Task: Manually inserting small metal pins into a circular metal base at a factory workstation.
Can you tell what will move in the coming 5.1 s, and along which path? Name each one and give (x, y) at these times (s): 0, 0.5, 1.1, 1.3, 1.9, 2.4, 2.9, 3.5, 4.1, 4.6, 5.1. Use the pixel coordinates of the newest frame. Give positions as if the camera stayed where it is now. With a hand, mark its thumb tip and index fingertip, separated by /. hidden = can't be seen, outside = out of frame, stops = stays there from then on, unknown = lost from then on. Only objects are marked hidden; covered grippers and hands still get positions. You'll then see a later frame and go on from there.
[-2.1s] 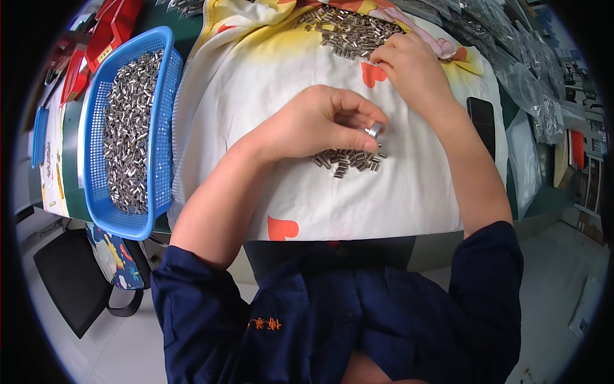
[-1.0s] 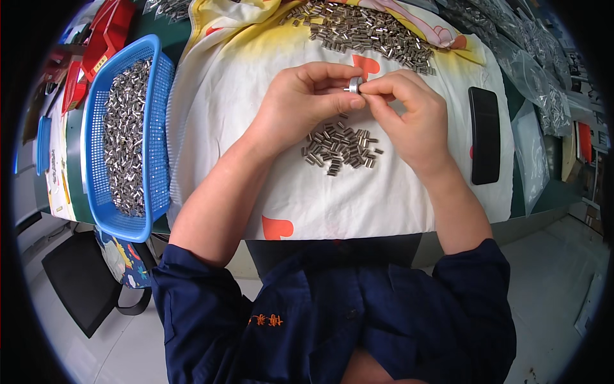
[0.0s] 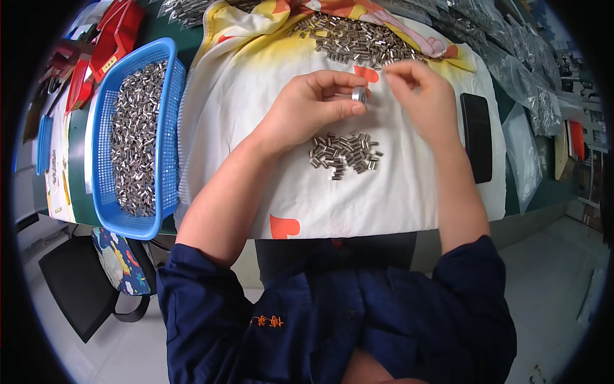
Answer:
round silver metal base: (360, 95) (361, 93) (361, 96) (361, 96) (369, 127) (357, 90) (360, 95) (373, 120) (360, 93) (366, 108) (365, 105)
small metal pin: (381, 66) (369, 95) (353, 97) (353, 96) hidden hidden hidden hidden hidden hidden hidden
small metal pin: hidden hidden hidden hidden (388, 72) (373, 88) (352, 98) hidden hidden hidden hidden
small metal pin: hidden hidden hidden hidden hidden hidden hidden hidden (367, 97) (357, 109) hidden
left hand: (361, 106)/(364, 86) (362, 104)/(362, 82) (364, 108)/(362, 87) (364, 108)/(363, 86) (366, 140)/(374, 117) (360, 103)/(361, 80) (363, 108)/(362, 87) (367, 134)/(376, 113) (360, 105)/(360, 83) (365, 124)/(369, 101) (367, 118)/(369, 97)
right hand: (388, 79)/(387, 75) (379, 100)/(376, 95) (376, 105)/(377, 99) (374, 104)/(375, 97) (390, 80)/(388, 74) (382, 92)/(380, 88) (378, 103)/(378, 94) (381, 62)/(375, 59) (374, 101)/(374, 94) (384, 99)/(382, 89) (392, 78)/(391, 76)

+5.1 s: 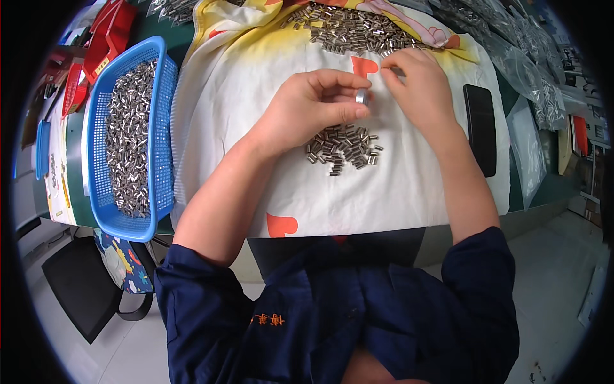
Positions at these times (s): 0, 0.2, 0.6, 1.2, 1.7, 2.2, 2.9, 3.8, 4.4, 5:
round silver metal base: (362, 97) (357, 86) (354, 84) (365, 104) (358, 95) (359, 89) (365, 107) (357, 85) (364, 100) (361, 93)
small metal pin: hidden (366, 89) (347, 88) (355, 104) hidden hidden hidden hidden hidden hidden
small metal pin: hidden hidden hidden hidden hidden (366, 93) (359, 107) hidden hidden hidden
small metal pin: hidden hidden hidden hidden hidden hidden hidden (364, 89) (356, 101) hidden
left hand: (364, 111)/(366, 89) (359, 97)/(359, 75) (355, 98)/(355, 75) (365, 119)/(369, 96) (360, 107)/(364, 86) (358, 103)/(361, 77) (367, 118)/(369, 95) (358, 97)/(356, 73) (367, 113)/(368, 89) (362, 106)/(366, 82)
right hand: (390, 69)/(389, 66) (373, 93)/(372, 85) (371, 92)/(371, 86) (390, 80)/(391, 75) (389, 76)/(387, 72) (372, 97)/(373, 92) (384, 87)/(382, 78) (372, 92)/(370, 84) (383, 85)/(381, 77) (386, 80)/(383, 74)

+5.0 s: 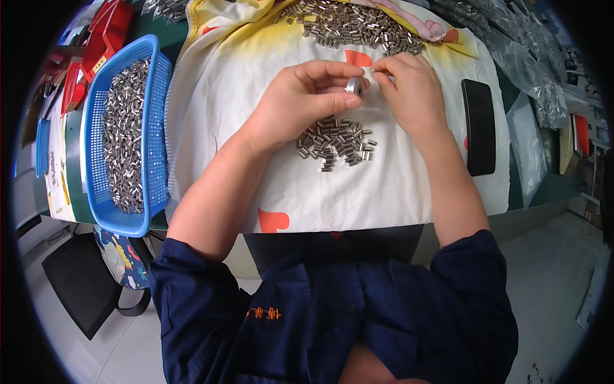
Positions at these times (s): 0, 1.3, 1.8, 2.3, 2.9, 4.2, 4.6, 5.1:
round silver metal base: (354, 86) (359, 102) (360, 98) (353, 80) (353, 85) (351, 85) (360, 105) (355, 92)
small metal pin: hidden hidden (368, 47) (361, 84) (345, 88) hidden hidden hidden
left hand: (354, 100)/(360, 76) (357, 119)/(363, 91) (359, 113)/(366, 89) (352, 93)/(353, 68) (353, 100)/(354, 75) (350, 99)/(352, 74) (358, 119)/(363, 92) (353, 107)/(361, 83)
right hand: (382, 74)/(379, 68) (381, 70)/(379, 60) (380, 47)/(378, 45) (367, 87)/(369, 80) (368, 92)/(368, 88) (364, 91)/(369, 86) (388, 79)/(388, 70) (388, 75)/(387, 72)

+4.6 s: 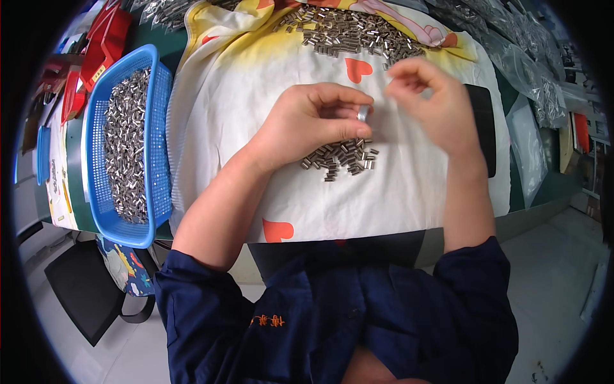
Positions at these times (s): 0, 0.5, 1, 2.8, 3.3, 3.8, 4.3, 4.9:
round silver metal base: (364, 113) (359, 101) (356, 92) (353, 91) (356, 97) (355, 93) (365, 123) (331, 67)
small metal pin: hidden hidden (363, 96) (360, 95) (368, 96) (348, 96) hidden hidden
small metal pin: hidden hidden hidden hidden hidden hidden (399, 64) (388, 73)
left hand: (362, 129)/(366, 101) (357, 116)/(364, 91) (356, 103)/(357, 79) (353, 105)/(354, 79) (355, 110)/(358, 85) (357, 107)/(356, 82) (359, 137)/(366, 110) (314, 58)/(339, 51)
right hand: (391, 87)/(391, 78) (390, 82)/(389, 78) (372, 97)/(368, 93) (370, 98)/(375, 93) (378, 96)/(378, 90) (371, 102)/(375, 93) (401, 67)/(402, 55) (397, 72)/(392, 67)

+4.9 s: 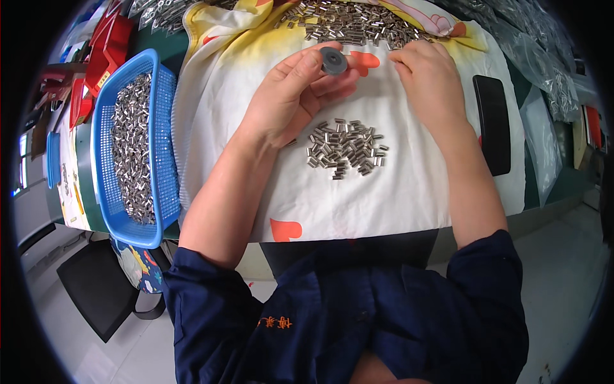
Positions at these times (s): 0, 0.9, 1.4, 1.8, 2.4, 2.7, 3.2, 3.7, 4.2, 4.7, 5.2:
round silver metal base: (333, 61) (364, 84) (370, 97) (368, 104) (363, 91) (365, 92) (370, 100) (366, 99) (365, 79) (340, 89) (353, 112)
small metal pin: (394, 65) (372, 87) (358, 98) hidden hidden hidden hidden hidden hidden hidden hidden
left hand: (314, 54)/(340, 45) (361, 98)/(363, 70) (367, 110)/(368, 80) (365, 123)/(373, 93) (363, 105)/(365, 77) (365, 106)/(365, 80) (367, 111)/(371, 84) (362, 113)/(368, 85) (366, 94)/(367, 69) (343, 106)/(342, 78) (348, 126)/(356, 98)
right hand: (404, 65)/(398, 59) (380, 91)/(378, 84) (378, 96)/(384, 84) (416, 66)/(414, 59) (386, 89)/(380, 86) (380, 96)/(381, 85) (379, 99)/(387, 85) (415, 69)/(413, 63) (382, 89)/(379, 81) (364, 100)/(367, 94) (403, 76)/(403, 73)

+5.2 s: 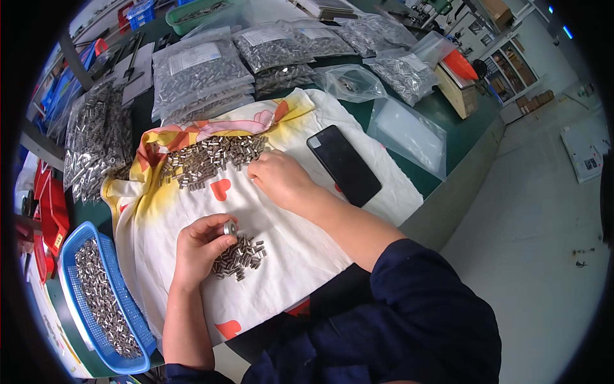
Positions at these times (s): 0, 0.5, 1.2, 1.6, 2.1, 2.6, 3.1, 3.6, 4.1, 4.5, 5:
round silver metal base: (230, 228) (222, 221) (218, 214) (221, 217) (220, 217) (225, 210) (225, 210) (226, 211) (218, 212) (239, 226) (288, 226)
left hand: (231, 240)/(228, 217) (222, 230)/(218, 208) (222, 225)/(216, 202) (226, 228)/(220, 205) (223, 229)/(217, 206) (225, 220)/(222, 198) (226, 221)/(222, 198) (226, 223)/(222, 198) (219, 223)/(216, 198) (240, 240)/(237, 207) (293, 235)/(287, 217)
right hand: (256, 178)/(255, 175) (257, 182)/(253, 184) (235, 217)/(230, 213) (234, 214)/(231, 211) (234, 216)/(230, 213) (235, 209)/(233, 204) (237, 206)/(234, 202) (235, 212)/(232, 208) (249, 179)/(243, 171) (248, 227)/(235, 214) (307, 246)/(298, 226)

